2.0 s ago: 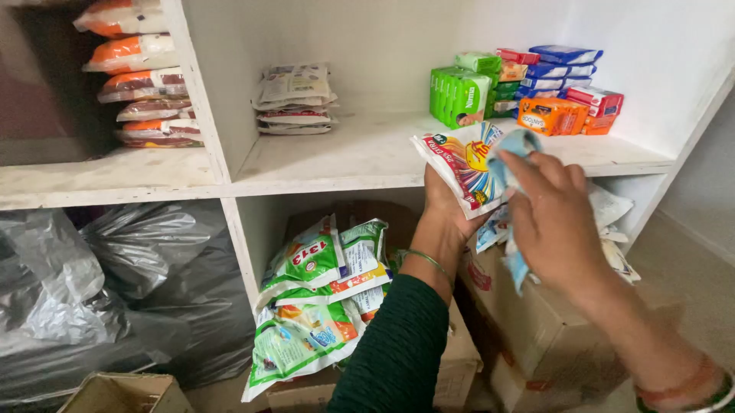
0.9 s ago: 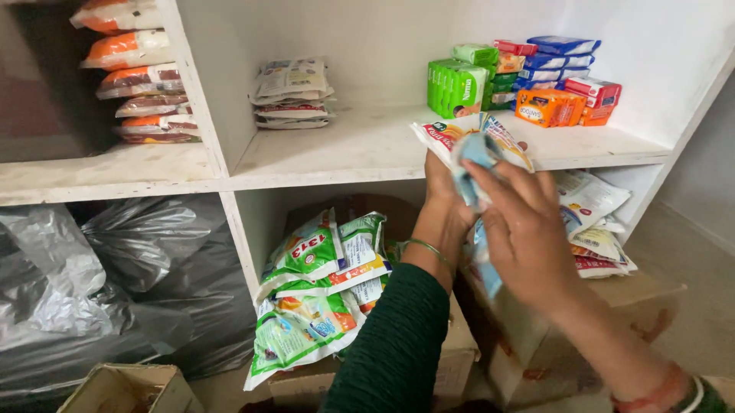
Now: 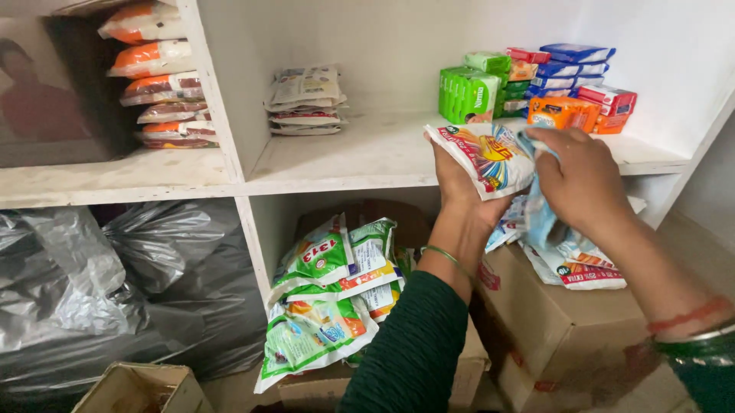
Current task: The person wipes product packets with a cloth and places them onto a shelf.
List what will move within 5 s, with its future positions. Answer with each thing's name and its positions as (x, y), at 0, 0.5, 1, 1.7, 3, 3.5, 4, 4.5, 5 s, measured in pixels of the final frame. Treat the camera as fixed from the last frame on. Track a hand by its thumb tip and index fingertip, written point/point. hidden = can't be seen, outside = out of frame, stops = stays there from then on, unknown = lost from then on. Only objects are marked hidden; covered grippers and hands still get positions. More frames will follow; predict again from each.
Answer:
blue and white cloth: (540, 201) (501, 157) (484, 146) (471, 149) (471, 143) (480, 149) (548, 183) (606, 214) (621, 220)
white Ghadi detergent packet: (485, 157) (451, 71) (421, 54) hidden (297, 71) (321, 84) hidden hidden hidden
white Ghadi detergent packet: hidden hidden hidden hidden hidden hidden hidden (556, 209) (520, 191)
left hand: (430, 128)/(483, 109) (374, 90)/(435, 69) (382, 39)/(404, 42) (325, 46)/(276, 3) (364, 54)/(348, 50) (428, 83)/(422, 82) (521, 189)/(527, 155) (560, 237)/(543, 191) (525, 203)/(515, 198)
right hand: (542, 156)/(528, 131) (497, 103)/(485, 81) (491, 109)/(477, 102) (467, 109)/(450, 104) (467, 110)/(453, 106) (480, 117)/(468, 114) (569, 136)/(569, 145) (644, 181)/(645, 182) (657, 199)/(645, 177)

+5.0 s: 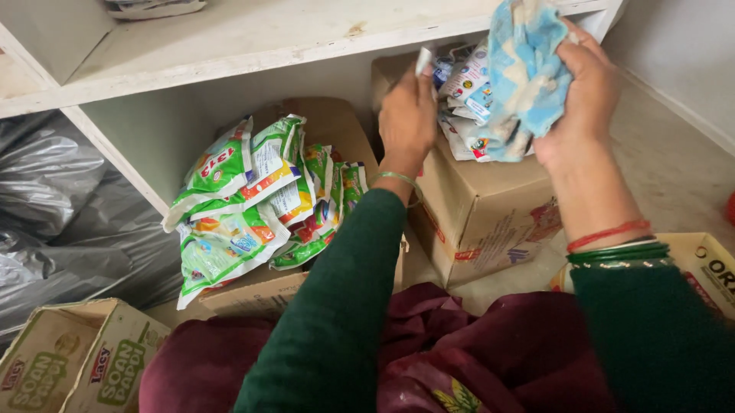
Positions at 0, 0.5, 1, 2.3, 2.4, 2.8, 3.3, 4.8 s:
blue and white cloth: (525, 78) (454, 150) (421, 172) (355, 148) (351, 132) (323, 186) (322, 179) (380, 190)
white Ghadi detergent packet: (425, 62) (401, 152) (365, 167) (367, 198) (376, 194) (387, 158) (390, 150) (359, 171)
left hand: (428, 75)/(423, 73) (371, 150)/(412, 128) (356, 159)/(367, 130) (351, 178)/(381, 154) (353, 172)/(388, 147) (343, 185)/(375, 161) (353, 172)/(385, 154) (321, 166)/(367, 145)
right hand: (562, 42)/(551, 16) (458, 113)/(452, 93) (405, 161)/(418, 122) (348, 184)/(320, 147) (366, 159)/(341, 122) (352, 220)/(315, 178) (349, 221)/(315, 184) (406, 224)/(369, 189)

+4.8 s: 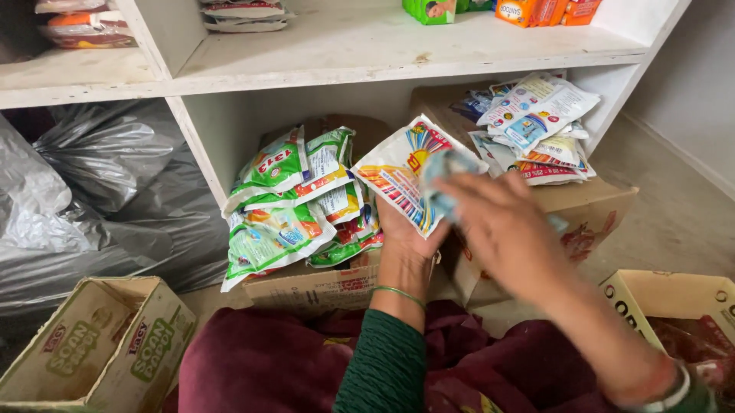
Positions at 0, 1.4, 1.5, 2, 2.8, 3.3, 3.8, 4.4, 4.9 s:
blue and white cloth: (448, 181) (468, 102) (460, 105) (461, 147) (468, 180) (542, 182) (533, 116) (410, 160) (415, 181)
white Ghadi detergent packet: (416, 170) (446, 180) (445, 185) (429, 187) (427, 163) (469, 145) (449, 166) (465, 140) (450, 151)
left hand: (381, 163)/(426, 148) (414, 162)/(461, 145) (421, 165)/(461, 148) (406, 170)/(442, 151) (420, 163)/(447, 156) (396, 155)/(433, 138) (426, 157)/(465, 130) (420, 180)/(445, 155) (398, 167)/(440, 154)
right hand: (468, 212)/(439, 179) (473, 126)/(456, 95) (472, 133)/(456, 100) (478, 175)/(456, 145) (445, 180)/(451, 153) (494, 122)/(493, 111) (525, 67)/(533, 63) (430, 196)/(404, 163) (431, 218)/(402, 183)

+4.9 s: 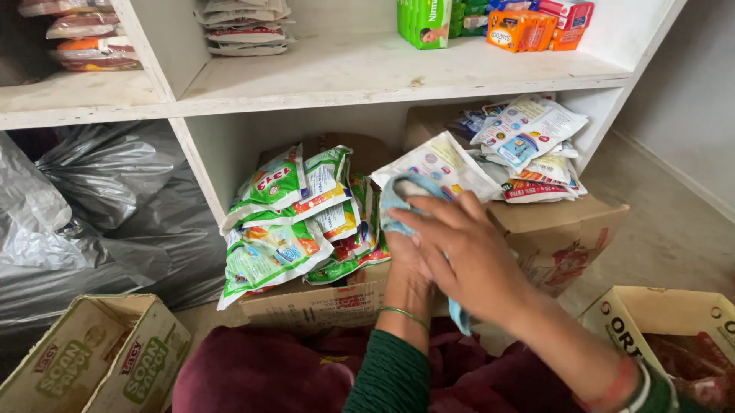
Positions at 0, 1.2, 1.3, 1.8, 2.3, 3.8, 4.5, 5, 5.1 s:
blue and white cloth: (408, 204) (476, 196) (422, 205) (476, 151) (460, 165) (417, 161) (387, 184) (460, 131) (450, 123)
white Ghadi detergent packet: (442, 174) (433, 186) (446, 175) (434, 179) (420, 175) (451, 146) (449, 160) (425, 168) (417, 159)
left hand: (393, 190)/(432, 177) (405, 180)/(445, 162) (407, 184)/(442, 171) (407, 167)/(449, 145) (391, 164)/(428, 144) (407, 164)/(446, 147) (390, 179)/(428, 165) (352, 144)/(430, 117) (346, 126)/(409, 107)
right hand: (424, 239)/(396, 206) (478, 222)/(463, 179) (439, 247)/(419, 198) (478, 139)/(473, 107) (471, 190)/(451, 152) (441, 206)/(421, 155) (407, 231)/(382, 186) (467, 122)/(450, 98) (463, 123)/(446, 100)

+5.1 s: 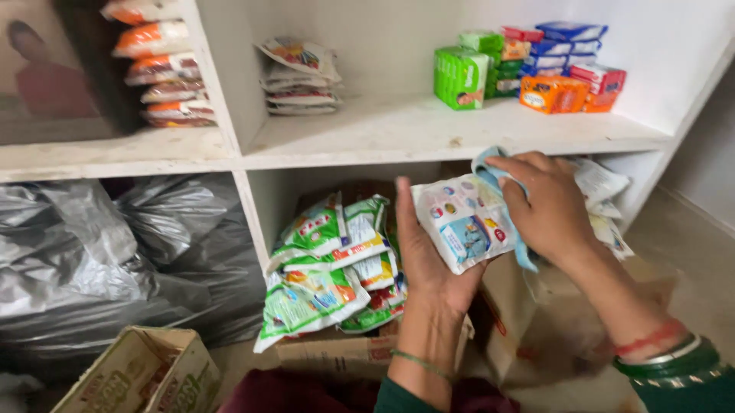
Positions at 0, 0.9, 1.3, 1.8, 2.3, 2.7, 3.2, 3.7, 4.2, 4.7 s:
blue and white cloth: (496, 184) (441, 108) (422, 107) (421, 108) (423, 107) (420, 110) (426, 110) (454, 128) (612, 181) (614, 218)
white Ghadi detergent packet: (466, 220) outside (318, 40) (327, 57) (324, 61) (317, 67) (328, 53) (308, 67) stops
white Ghadi detergent packet: (599, 181) (599, 181) (599, 181) (599, 181) (599, 181) (599, 181) (599, 181) (599, 181) (589, 177) (581, 174)
left hand: (401, 187)/(460, 171) outside (312, 59)/(315, 32) (339, 34)/(318, 50) (328, 36)/(324, 24) (337, 36)/(320, 39) (330, 40)/(334, 15) outside (601, 137)/(607, 90) (569, 198)/(532, 188)
right hand: (509, 185)/(492, 162) (443, 76)/(437, 72) (418, 76)/(407, 74) (415, 80)/(404, 79) (414, 79)/(400, 81) (413, 81)/(404, 82) (424, 77)/(413, 77) (466, 83)/(452, 84) (630, 118)/(606, 117) (606, 189)/(595, 176)

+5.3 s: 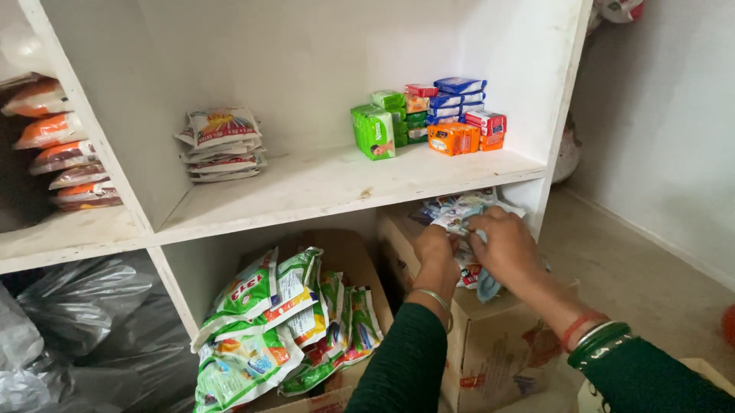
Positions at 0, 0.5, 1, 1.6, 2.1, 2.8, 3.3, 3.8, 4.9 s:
blue and white cloth: (485, 266) (417, 287) (373, 297) (351, 303) (345, 328) (377, 278) (379, 278) (381, 252) (358, 282)
white Ghadi detergent packet: (462, 213) (416, 267) (373, 297) (402, 332) (389, 335) (361, 305) (358, 302) (377, 276) (370, 283)
left hand: (439, 224)/(448, 224) (405, 280)/(418, 267) (364, 291)/(397, 278) (358, 299)/(384, 288) (338, 294)/(357, 282) (340, 287)/(370, 269) (336, 276)/(363, 264) (352, 246)/(386, 234) (359, 253)/(388, 241)
right hand: (472, 237)/(470, 229) (411, 301)/(408, 292) (360, 286)/(349, 259) (343, 293)/(331, 268) (339, 312)/(320, 293) (370, 268)/(359, 240) (380, 274)/(363, 251) (386, 246)/(367, 222) (356, 268)/(331, 241)

